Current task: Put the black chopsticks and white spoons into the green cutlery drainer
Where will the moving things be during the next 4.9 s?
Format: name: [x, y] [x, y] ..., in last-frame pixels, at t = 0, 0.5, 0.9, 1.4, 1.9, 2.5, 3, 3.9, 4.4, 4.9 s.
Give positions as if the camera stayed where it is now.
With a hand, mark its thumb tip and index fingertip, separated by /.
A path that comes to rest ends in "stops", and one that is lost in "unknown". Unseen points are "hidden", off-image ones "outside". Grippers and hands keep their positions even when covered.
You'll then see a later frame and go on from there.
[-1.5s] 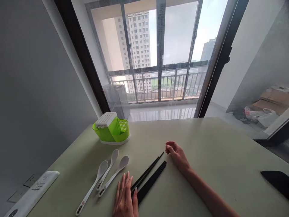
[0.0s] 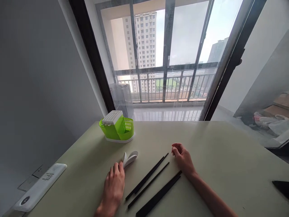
green cutlery drainer: [117, 129] [117, 129] [117, 129] [117, 129] [117, 129] [117, 129] [118, 129] [171, 132] stops
white spoon: [130, 160] [164, 161] [192, 184] [194, 183] [194, 185] [195, 189] stops
two white spoons: [125, 159] [157, 159] [185, 178] [188, 176] [186, 176] [187, 180] stops
left hand: [118, 171]/[121, 166] [155, 171]/[158, 167] [180, 188]/[182, 184] [179, 187]/[183, 175] [179, 190]/[182, 176] [165, 158]/[157, 142] [120, 125]/[115, 118] [185, 131]/[184, 123] [149, 146]/[149, 154] [145, 155]/[144, 163]
right hand: [172, 147]/[172, 146] [174, 145]/[174, 145] [189, 145]/[187, 145] stops

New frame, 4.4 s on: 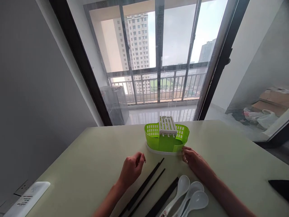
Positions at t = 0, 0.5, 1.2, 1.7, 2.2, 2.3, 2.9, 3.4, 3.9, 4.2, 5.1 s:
pair of black chopsticks: [142, 187] [142, 187] [142, 187] [152, 176] [152, 176] [152, 175] [141, 167] stops
left hand: [144, 155]/[145, 163] [140, 164]/[139, 173] [143, 173]/[139, 178] [145, 184]/[142, 178] [144, 186]/[142, 179] [144, 185]/[142, 178] [138, 168]/[142, 166] [138, 165]/[141, 164] stops

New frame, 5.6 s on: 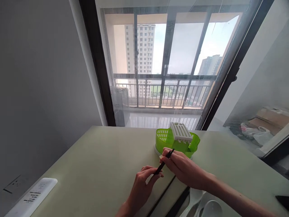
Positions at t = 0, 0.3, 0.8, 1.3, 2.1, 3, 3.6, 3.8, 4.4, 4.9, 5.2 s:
pair of black chopsticks: [161, 167] [162, 169] [160, 171] [160, 168] [168, 127] stops
pair of black chopsticks: [163, 195] [163, 195] [163, 195] [163, 195] [163, 195] [163, 195] [163, 195] [170, 196] [150, 176] [141, 168] [139, 170]
left hand: [160, 175]/[164, 173] [160, 176]/[165, 172] [160, 178]/[164, 178] [158, 177]/[161, 176] [157, 178]/[160, 184] [163, 189]/[163, 188] [164, 207]/[164, 196] [164, 196]/[163, 194] [147, 178]/[149, 173] [140, 165]/[144, 163] [139, 165]/[142, 165]
right hand: [163, 158]/[166, 168] [162, 161]/[166, 170] [160, 161]/[164, 166] [166, 155]/[166, 165] [171, 108]/[170, 115] [176, 117]/[175, 117] [163, 155]/[158, 152] [170, 157]/[164, 152] [180, 165]/[172, 157] [176, 169]/[171, 163] [174, 170]/[169, 165]

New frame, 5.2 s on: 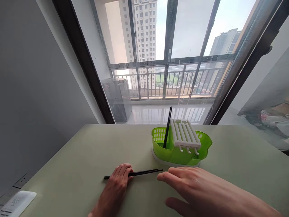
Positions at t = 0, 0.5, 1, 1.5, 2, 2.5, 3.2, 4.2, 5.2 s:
pair of black chopsticks: [135, 174] [140, 174] [140, 167] [144, 179] [152, 190] [156, 201] [193, 129] [165, 129] [166, 129]
pair of black chopsticks: [189, 213] [189, 213] [189, 213] [189, 213] [189, 213] [189, 213] [189, 213] [189, 213] [172, 203]
left hand: [130, 175]/[134, 174] [134, 179]/[137, 176] [134, 176]/[136, 179] [140, 184]/[139, 190] [153, 203]/[148, 203] unknown
right hand: [169, 200]/[163, 190] [158, 179]/[148, 164] [152, 168]/[147, 145] [143, 169]/[148, 180] [150, 177]/[151, 186] [149, 188]/[157, 201] [211, 121]/[204, 128] [167, 112]/[169, 109] [173, 167]/[171, 170]

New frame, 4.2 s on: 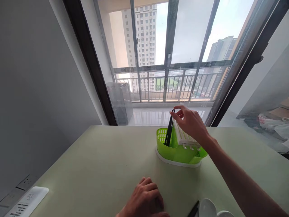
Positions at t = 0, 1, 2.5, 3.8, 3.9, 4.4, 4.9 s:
pair of black chopsticks: [194, 209] [177, 197] [151, 179] [157, 172] [159, 172] [162, 180] [163, 182]
left hand: outside/[161, 210] [165, 203]/[165, 206] [150, 182]/[147, 182] [153, 179]/[157, 183] [155, 180]/[159, 189] [162, 187]/[166, 192] [164, 189]/[167, 192]
right hand: [172, 113]/[173, 111] [180, 159]/[178, 162] [178, 166]/[174, 166] [165, 161]/[162, 154] [163, 164]/[162, 160] [163, 170]/[169, 177] [165, 172]/[171, 177]

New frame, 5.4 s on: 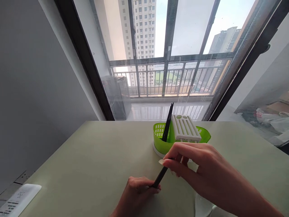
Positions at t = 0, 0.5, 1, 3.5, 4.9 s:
pair of black chopsticks: [161, 175] [183, 142] [164, 126] stops
white spoon: hidden hidden outside [219, 185] [164, 140]
left hand: [158, 189]/[163, 191] [155, 186]/[158, 192] [157, 191]/[159, 195] [158, 193]/[160, 197] [156, 194]/[158, 196]
right hand: [163, 160]/[170, 169] [211, 120]/[209, 130] [169, 103]/[174, 112] [263, 184]/[247, 172] [170, 141]/[166, 143]

